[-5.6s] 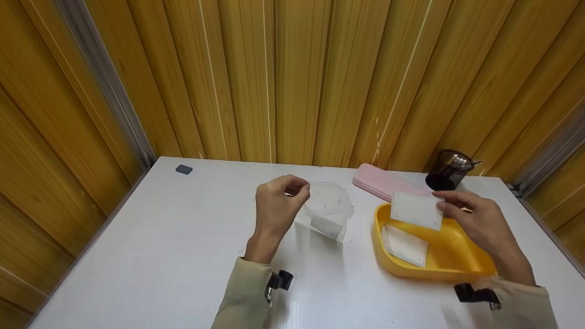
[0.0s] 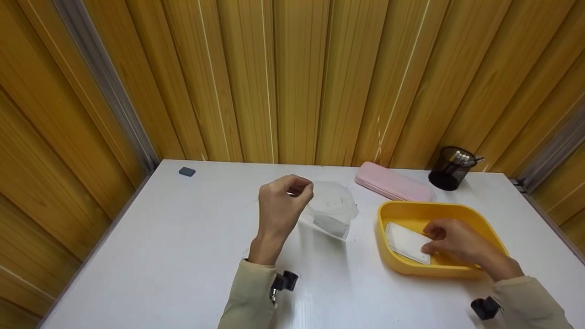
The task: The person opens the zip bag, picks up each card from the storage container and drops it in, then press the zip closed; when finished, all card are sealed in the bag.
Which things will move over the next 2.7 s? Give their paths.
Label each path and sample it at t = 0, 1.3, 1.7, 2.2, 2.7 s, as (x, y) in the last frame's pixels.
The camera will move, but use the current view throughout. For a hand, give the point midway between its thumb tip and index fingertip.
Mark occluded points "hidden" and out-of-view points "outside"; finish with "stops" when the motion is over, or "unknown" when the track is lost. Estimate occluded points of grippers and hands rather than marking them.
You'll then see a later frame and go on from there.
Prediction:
white card: (409, 242) (413, 227) stops
right hand: (428, 246) (440, 233) (441, 232) (436, 237) (440, 231)

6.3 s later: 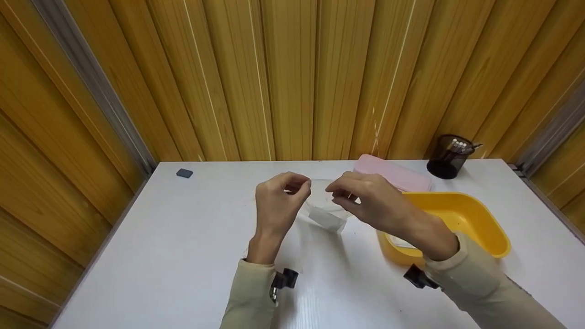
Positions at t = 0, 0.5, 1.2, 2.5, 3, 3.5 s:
white card: (401, 241) (401, 241) (401, 241) (408, 230) (408, 231) (404, 227)
right hand: (336, 201) (368, 193) (404, 205) (422, 228) (425, 227) (431, 217)

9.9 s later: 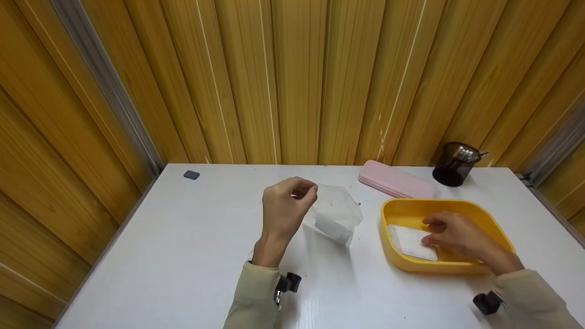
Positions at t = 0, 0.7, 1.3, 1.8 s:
white card: (412, 242) (414, 240) (415, 236) (422, 214)
right hand: (427, 236) (431, 240) (438, 230) (445, 203)

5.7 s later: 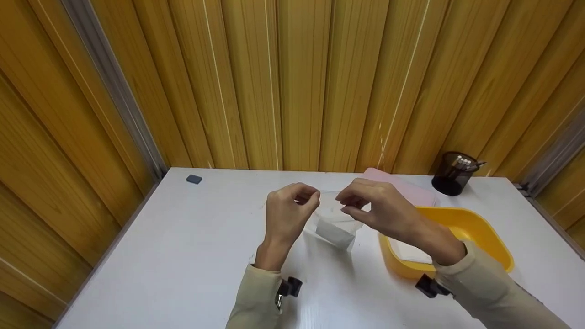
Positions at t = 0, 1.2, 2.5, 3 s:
right hand: (346, 210) (419, 224) (426, 248) (430, 244)

